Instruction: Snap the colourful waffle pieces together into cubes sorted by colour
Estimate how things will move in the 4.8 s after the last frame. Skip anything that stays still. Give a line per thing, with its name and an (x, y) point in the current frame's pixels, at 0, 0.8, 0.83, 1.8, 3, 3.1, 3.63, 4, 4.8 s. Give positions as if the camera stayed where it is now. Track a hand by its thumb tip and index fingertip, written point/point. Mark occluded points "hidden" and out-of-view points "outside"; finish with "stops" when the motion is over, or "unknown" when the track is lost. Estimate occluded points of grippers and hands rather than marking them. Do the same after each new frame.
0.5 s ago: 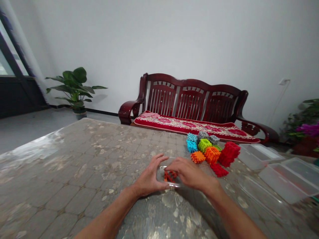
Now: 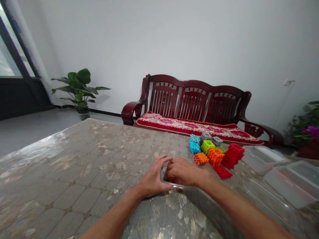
small clear plastic tub: (173, 179) (174, 179) (174, 179) (176, 175) (179, 173) (179, 173) (177, 172) (175, 170) (174, 178)
solid orange square waffle piece: hidden hidden hidden hidden (201, 157) (201, 157) (196, 173) stops
solid orange square waffle piece: hidden hidden hidden hidden hidden hidden hidden (200, 158) (170, 172)
left hand: (175, 189)/(172, 159) (173, 188)/(171, 156) (173, 189)/(171, 156) (175, 188)/(170, 156) (176, 187)/(169, 155) (176, 186)/(169, 155) (174, 184)/(168, 154) (173, 182)/(166, 153) (175, 189)/(170, 155)
right hand: (169, 183)/(167, 182) (174, 171)/(172, 173) (175, 171)/(173, 173) (181, 171)/(174, 173) (203, 156)/(206, 150) (203, 157)/(204, 150) (204, 158)/(200, 154) (202, 161)/(203, 156) (179, 176)/(169, 168)

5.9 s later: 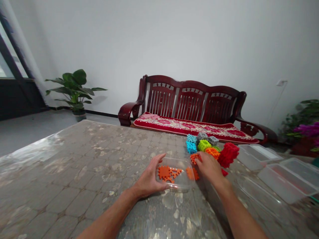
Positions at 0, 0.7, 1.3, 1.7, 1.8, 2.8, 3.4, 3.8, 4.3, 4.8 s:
orange hollow frame waffle piece: (196, 158) (191, 158) (179, 177) (179, 178) (179, 178) (178, 179) (178, 179) hidden hidden hidden
solid orange square waffle piece: hidden hidden (197, 158) (197, 158) (197, 158) (196, 158) (178, 170) (181, 174) stops
right hand: (196, 157)/(195, 157) (193, 166)/(188, 154) (188, 178)/(177, 175) (187, 174)/(177, 177) (188, 174)/(177, 178) (196, 160)/(198, 158) (186, 175)/(177, 165) (187, 170)/(178, 168) (191, 164)/(180, 164) (196, 163)/(197, 158)

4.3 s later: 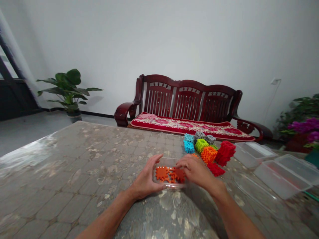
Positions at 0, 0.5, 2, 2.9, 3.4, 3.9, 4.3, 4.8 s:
orange window waffle piece: (194, 158) (194, 158) (160, 174) stops
orange window waffle piece: hidden hidden hidden (182, 154) (167, 172) (167, 171) (172, 169) (172, 169)
right hand: (188, 164)/(178, 164) (194, 162)/(195, 157) (189, 157)/(183, 153) (186, 160)/(185, 154) (178, 171)/(172, 169) (178, 167)/(174, 169) (198, 167)/(193, 162) (194, 175)/(191, 163)

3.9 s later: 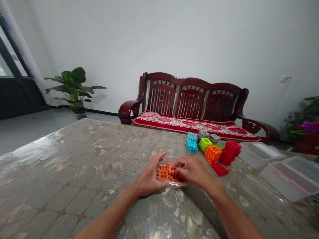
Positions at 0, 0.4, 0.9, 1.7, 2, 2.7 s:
small clear plastic tub: (173, 172) (171, 169) (172, 169) (174, 172) (173, 172) (172, 165)
solid orange square waffle piece: (193, 172) (193, 172) (196, 169) (183, 175) (182, 177) (180, 168)
left hand: (170, 184)/(166, 154) (168, 178)/(162, 152) (167, 179)/(162, 152) (169, 185)/(165, 154) (169, 184)/(165, 154) (169, 176)/(162, 151)
right hand: (181, 166)/(177, 167) (201, 166)/(196, 160) (197, 173)/(194, 162) (189, 178)/(182, 172) (191, 173)/(182, 174) (219, 156)/(221, 148)

